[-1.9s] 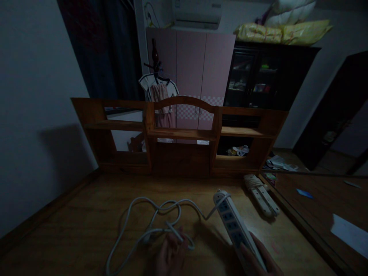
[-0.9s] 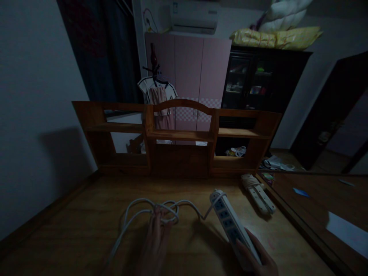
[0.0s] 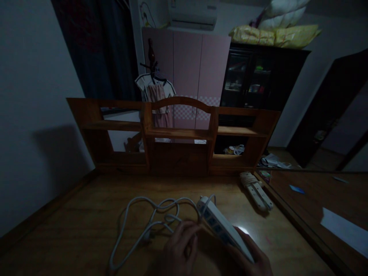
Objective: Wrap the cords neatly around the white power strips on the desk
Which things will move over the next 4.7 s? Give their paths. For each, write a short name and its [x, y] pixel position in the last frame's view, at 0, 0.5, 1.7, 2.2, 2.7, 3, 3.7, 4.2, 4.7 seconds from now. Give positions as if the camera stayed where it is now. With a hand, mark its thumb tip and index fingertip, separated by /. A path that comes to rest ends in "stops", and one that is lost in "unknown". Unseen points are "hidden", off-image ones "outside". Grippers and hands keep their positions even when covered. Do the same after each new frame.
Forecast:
white power strip with blue sockets and cord: [224, 228] [221, 235] [219, 234] [216, 238] [214, 239] [215, 240] [212, 242] stops
left hand: [196, 238]/[202, 233] [185, 227]/[187, 212] [177, 228]/[188, 219] [167, 226]/[179, 216] [167, 225]/[181, 215] [168, 227]/[181, 214] [167, 231]/[182, 221] [169, 229]/[183, 219] [170, 227]/[182, 218]
right hand: [232, 245]/[232, 230] [232, 250]/[230, 235] [230, 250]/[228, 234] [228, 253]/[225, 235] [226, 255]/[223, 237] [227, 255]/[223, 238] [227, 258]/[222, 238] [227, 260]/[223, 238] [229, 263]/[222, 239]

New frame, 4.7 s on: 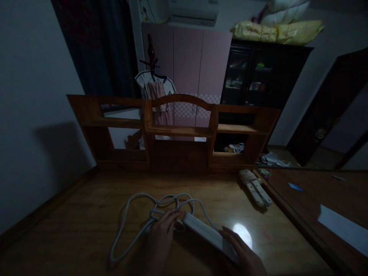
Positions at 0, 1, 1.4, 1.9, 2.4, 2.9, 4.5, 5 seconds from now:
white power strip with blue sockets and cord: [210, 237] [210, 237] [210, 237] [211, 238] [241, 225] [283, 221] [276, 189] outside
left hand: [170, 221]/[182, 213] [171, 220]/[181, 214] [171, 220]/[181, 214] [170, 220]/[181, 213] [199, 201]/[203, 178] [241, 141]/[254, 140] [159, 204]/[160, 198] unknown
right hand: [227, 256]/[221, 233] [229, 256]/[220, 233] [231, 257]/[221, 233] [232, 258]/[221, 233] [250, 247]/[253, 226] [284, 248]/[295, 234] [277, 207]/[270, 197] [359, 190]/outside

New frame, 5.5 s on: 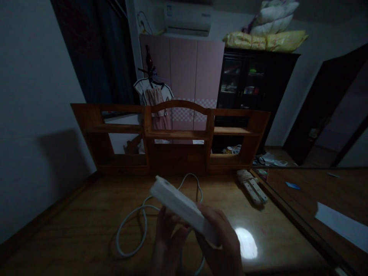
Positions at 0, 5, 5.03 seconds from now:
white power strip with blue sockets and cord: [184, 209] [140, 168] [140, 169]
right hand: [201, 231]/[200, 210] [210, 157]/[197, 155] [211, 161]/[198, 159]

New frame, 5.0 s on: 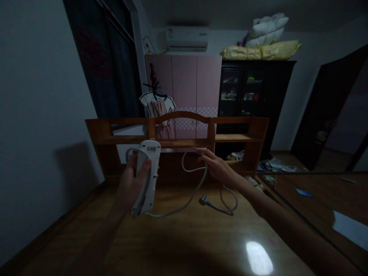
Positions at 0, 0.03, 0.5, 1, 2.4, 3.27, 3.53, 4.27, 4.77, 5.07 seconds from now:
white power strip with blue sockets and cord: [146, 177] [146, 178] [173, 210] [192, 219] [186, 202] [185, 203] [181, 196] [178, 207] [189, 224] [185, 217]
right hand: [211, 165]/[198, 163] [213, 169]/[200, 167] [214, 188]/[208, 178] [202, 189]/[194, 214] [200, 199]/[201, 192] [202, 196]/[199, 197] [201, 197]/[201, 187] [208, 194]/[203, 179] [194, 201]/[193, 185] [198, 202]/[193, 196]

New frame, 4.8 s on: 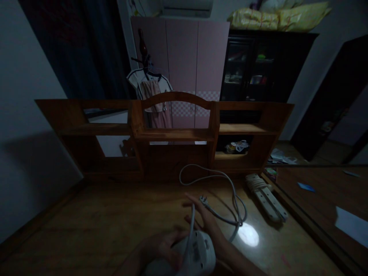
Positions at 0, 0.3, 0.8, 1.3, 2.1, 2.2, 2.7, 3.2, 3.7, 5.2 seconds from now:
white power strip with blue sockets and cord: [183, 257] [177, 242] [159, 219] [154, 202] [186, 230] [187, 233] [178, 216] [170, 204] [169, 202] [186, 220]
left hand: [179, 271]/[196, 249] [181, 232]/[197, 223] [171, 196]/[174, 193] [166, 199]/[165, 184] [189, 230]/[198, 221] [189, 234]/[197, 223] [181, 219]/[184, 202] [178, 207]/[176, 190] [176, 195]/[169, 184] [189, 218]/[184, 202]
right hand: [191, 218]/[190, 194] [196, 217]/[190, 209] [192, 219]/[192, 223] [192, 222]/[190, 224] [204, 219]/[203, 215] [205, 218]/[202, 215] [200, 204]/[198, 214] [197, 210]/[194, 197] [201, 208]/[197, 201] [211, 206]/[209, 203]

